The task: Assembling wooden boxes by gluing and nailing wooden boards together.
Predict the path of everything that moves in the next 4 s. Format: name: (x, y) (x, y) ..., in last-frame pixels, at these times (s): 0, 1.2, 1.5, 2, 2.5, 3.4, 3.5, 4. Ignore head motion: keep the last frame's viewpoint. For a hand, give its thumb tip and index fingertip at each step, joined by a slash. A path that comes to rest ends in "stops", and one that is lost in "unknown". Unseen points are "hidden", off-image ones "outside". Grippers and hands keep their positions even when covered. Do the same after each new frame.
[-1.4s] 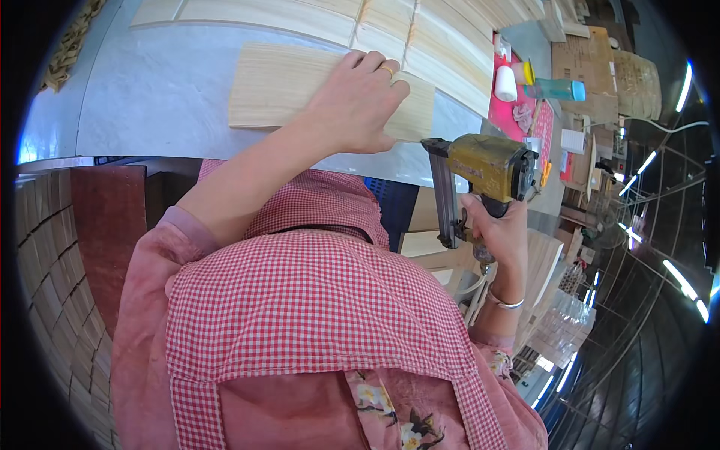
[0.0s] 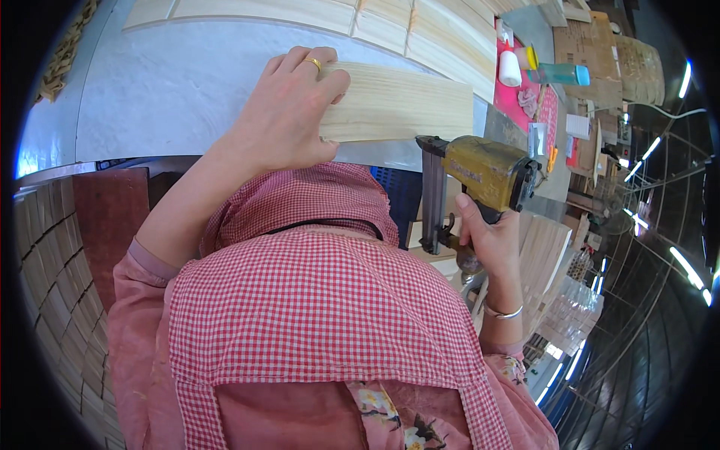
wooden box with bottom panel: (377, 103) (378, 93) (364, 104) (234, 108) (287, 80) stops
yellow pneumatic nail gun: (481, 178) (426, 171) (425, 179) (443, 133) (457, 175) (447, 168) (461, 158) (455, 143)
left hand: (324, 130)/(332, 91) (318, 140)/(323, 89) (296, 163)/(290, 109) (268, 212)/(243, 174) (190, 57)/(176, 47) (177, 55)/(171, 55) stops
right hand: (459, 199)/(464, 195) (400, 210)/(416, 187) (403, 212)/(421, 185) (424, 172)/(441, 151) (451, 204)/(464, 186) (439, 199)/(456, 184) (448, 189)/(463, 172) (444, 177)/(457, 158)

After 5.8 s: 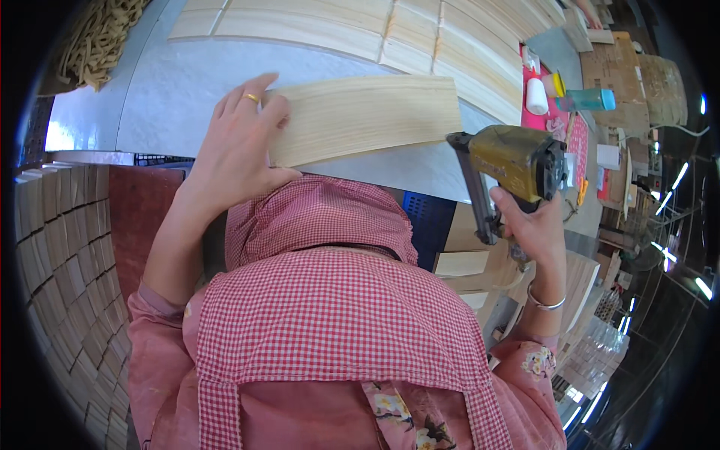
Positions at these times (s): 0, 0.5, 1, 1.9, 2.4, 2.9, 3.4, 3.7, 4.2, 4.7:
wooden box with bottom panel: (358, 118) (373, 129) (370, 128) (364, 127) (363, 127) (342, 115) (335, 113) (347, 127) (336, 153) (315, 151)
yellow pneumatic nail gun: (510, 166) (490, 176) (480, 178) (425, 202) (424, 197) (396, 150) (392, 147) (526, 128) (523, 167) (532, 171)
left hand: (299, 158)/(290, 121) (309, 171)/(296, 145) (311, 178)/(307, 126) (315, 173)/(288, 96) (315, 174)/(290, 100) (318, 174)/(292, 103) (318, 173)/(290, 101) (296, 173)/(268, 110) (239, 80)/(230, 127) (227, 97)/(231, 115)
right hand: (492, 191)/(501, 184) (472, 205)/(483, 191) (466, 209)/(479, 194) (389, 245)/(418, 208) (389, 243)/(419, 207) (373, 201)/(406, 162) (375, 194)/(402, 155) (498, 164)/(520, 153) (526, 181)/(540, 173) (510, 173)/(526, 166)

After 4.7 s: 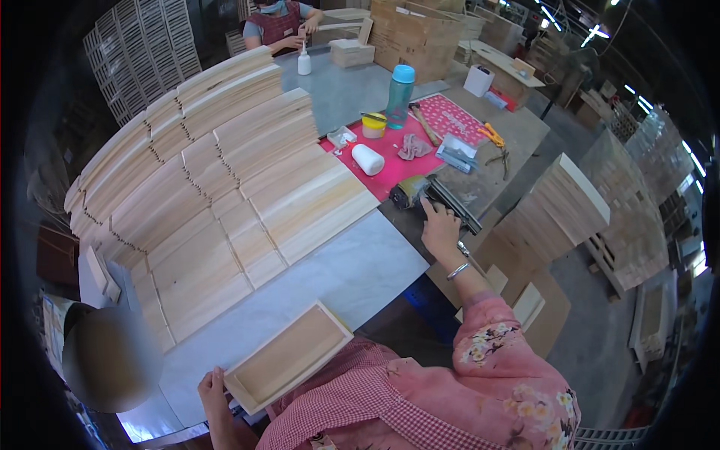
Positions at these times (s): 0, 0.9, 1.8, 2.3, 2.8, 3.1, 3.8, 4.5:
wooden box with bottom panel: (289, 357) (290, 343) (286, 343) (284, 338) (282, 338) (284, 346) (261, 312) hidden
left hand: (214, 369)/(227, 375) (211, 350)/(220, 358) (209, 346)/(214, 363) (208, 339)/(214, 356) (211, 354)/(214, 360) (213, 357)/(216, 364) (215, 377)/(206, 376) unknown
right hand: (421, 222)/(424, 203) (313, 277)/(327, 284) (306, 283)/(317, 289) (305, 279)/(316, 286) (311, 280)/(318, 287) (315, 287)/(320, 293) (304, 273)/(301, 270) (198, 388)/(181, 378)

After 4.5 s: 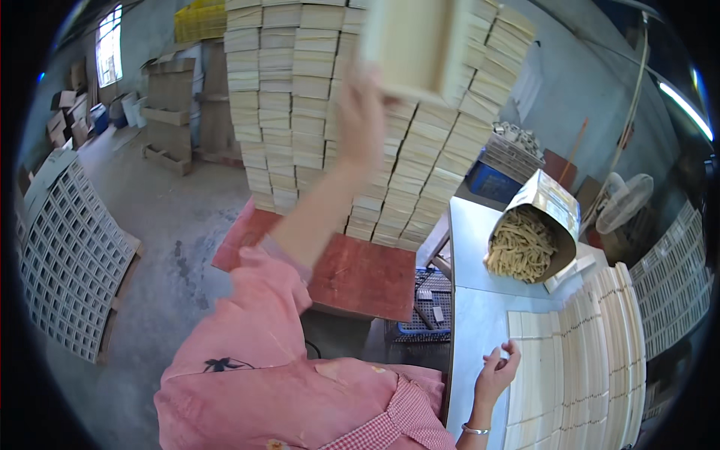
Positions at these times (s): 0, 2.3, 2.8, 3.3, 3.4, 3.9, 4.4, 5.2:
grooved folding wooden frame strip: hidden (504, 397) (500, 414) (514, 426) (514, 425) (506, 414) (489, 414) (491, 412)
left hand: (367, 71)/(368, 51) (338, 147)/(334, 142) (501, 326)/(522, 329) (486, 349)/(488, 349) (484, 356)/(490, 358) (488, 352)/(504, 360) (502, 376)/(503, 370) (459, 374)/(500, 359)
right hand: (497, 353)/(507, 342) outside outside outside outside outside (468, 444)/(472, 442) (469, 429)/(475, 427)

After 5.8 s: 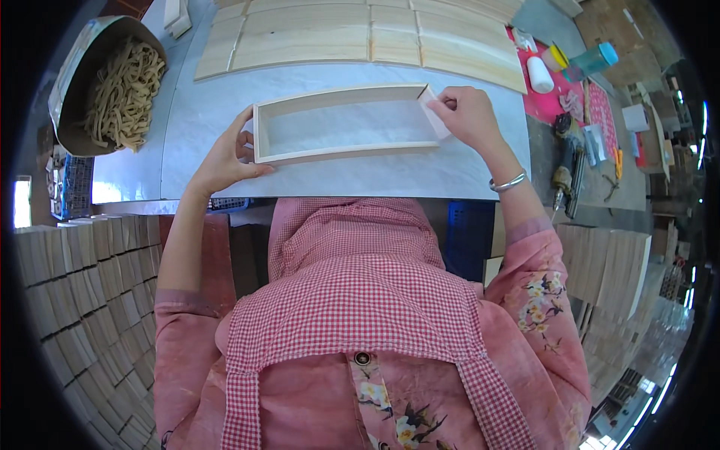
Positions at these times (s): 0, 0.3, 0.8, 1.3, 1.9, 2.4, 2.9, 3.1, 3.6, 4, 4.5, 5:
grooved folding wooden frame strip: (347, 121) (345, 126) (346, 126) (351, 124) (365, 117) (371, 122) (384, 119) (383, 118) (383, 114) (366, 122) stops
tan rubber band: hidden hidden hidden hidden hidden hidden hidden hidden hidden (129, 69) (354, 100) (361, 159)
left hand: (267, 171)/(259, 108) (267, 173)/(259, 109) (266, 174)/(257, 109) (279, 172)/(271, 109) (310, 157)/(304, 93) (166, 95)/(163, 89) (157, 94)/(157, 97) (136, 106)/(134, 111) (113, 72)/(129, 62) (125, 75)/(130, 76) (317, 87)/(321, 91) (293, 205)/(269, 169)
right hand: (433, 108)/(443, 111) (425, 112)/(436, 119) (431, 164)/(428, 115) (446, 163)/(441, 109) (465, 161)/(463, 111) (456, 163)/(452, 115) (447, 162)/(448, 118) (445, 162)/(445, 115) (458, 163)/(460, 129) (502, 146)/(499, 130) (373, 127)/(385, 61) (427, 215)/(457, 192)

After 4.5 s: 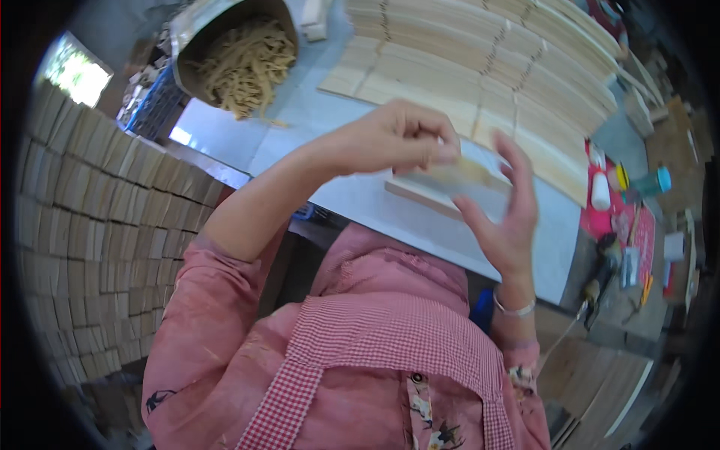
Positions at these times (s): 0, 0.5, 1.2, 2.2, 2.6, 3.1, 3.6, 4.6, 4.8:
grooved folding wooden frame strip: (444, 189) (444, 189) (458, 192) (461, 186) (464, 186) (459, 186) (460, 189) stops
tan rubber band: (464, 172) (444, 219) (458, 193) hidden hidden hidden hidden hidden hidden
left hand: (441, 151)/(441, 155) (375, 234)/(367, 196) (369, 192)/(370, 165) (497, 240)/(496, 216) (512, 242)/(496, 228) (507, 241)/(496, 229) (384, 171)/(383, 170) (374, 200)/(382, 178) (376, 195)/(383, 176)
right hand: (467, 198)/(493, 151) (477, 282)/(507, 272) (514, 252)/(534, 238) (519, 238)/(516, 234) (515, 239)/(516, 231) stops

